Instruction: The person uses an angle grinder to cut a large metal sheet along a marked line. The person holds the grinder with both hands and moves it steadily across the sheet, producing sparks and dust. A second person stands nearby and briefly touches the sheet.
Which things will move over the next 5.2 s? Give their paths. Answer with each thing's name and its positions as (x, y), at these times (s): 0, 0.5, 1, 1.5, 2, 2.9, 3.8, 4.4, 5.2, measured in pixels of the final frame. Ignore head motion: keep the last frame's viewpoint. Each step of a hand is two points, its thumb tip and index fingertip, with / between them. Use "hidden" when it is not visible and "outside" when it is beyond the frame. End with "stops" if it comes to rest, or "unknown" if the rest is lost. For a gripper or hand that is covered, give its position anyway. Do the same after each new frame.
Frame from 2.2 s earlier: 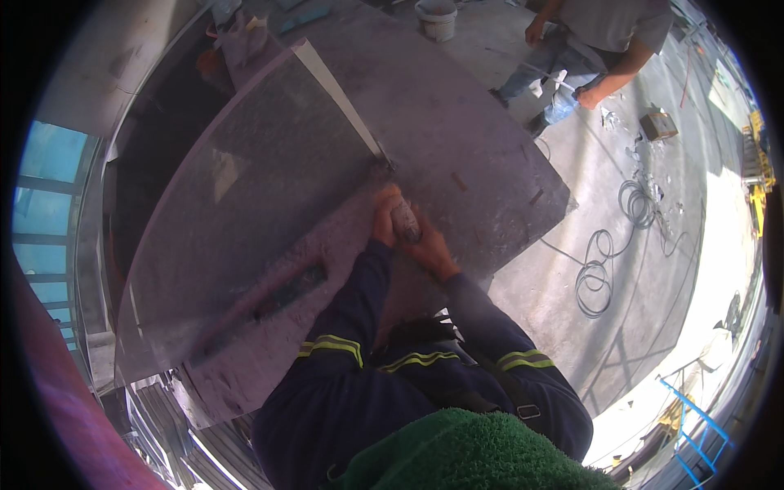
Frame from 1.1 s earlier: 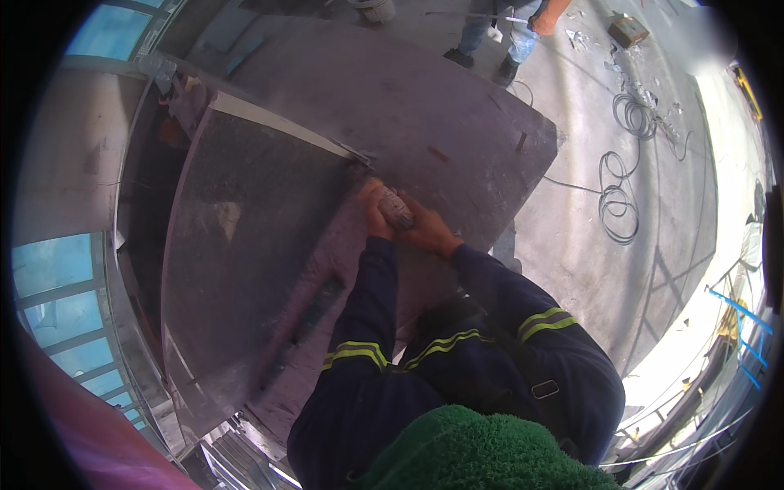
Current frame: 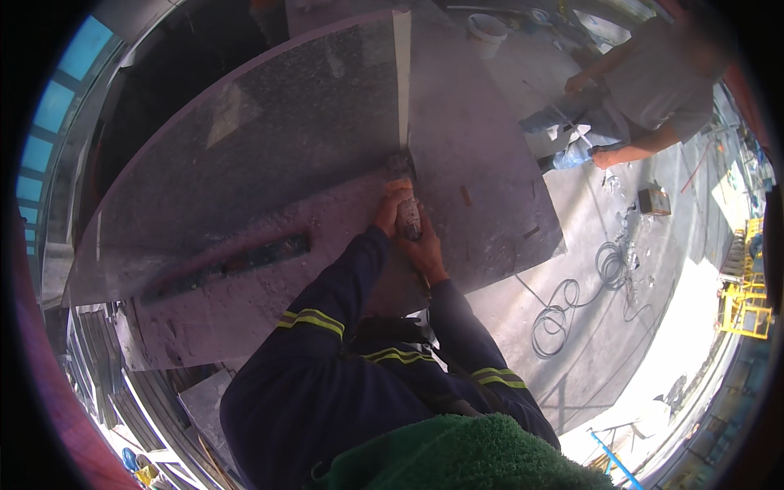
left hand: (407, 192)/(413, 196) (406, 190)/(410, 192) (402, 190)/(405, 187) (401, 192)/(403, 189) (399, 189)/(401, 184) (399, 190)/(402, 189) (399, 189)/(402, 182) (398, 188)/(400, 181) (396, 189)/(400, 189)

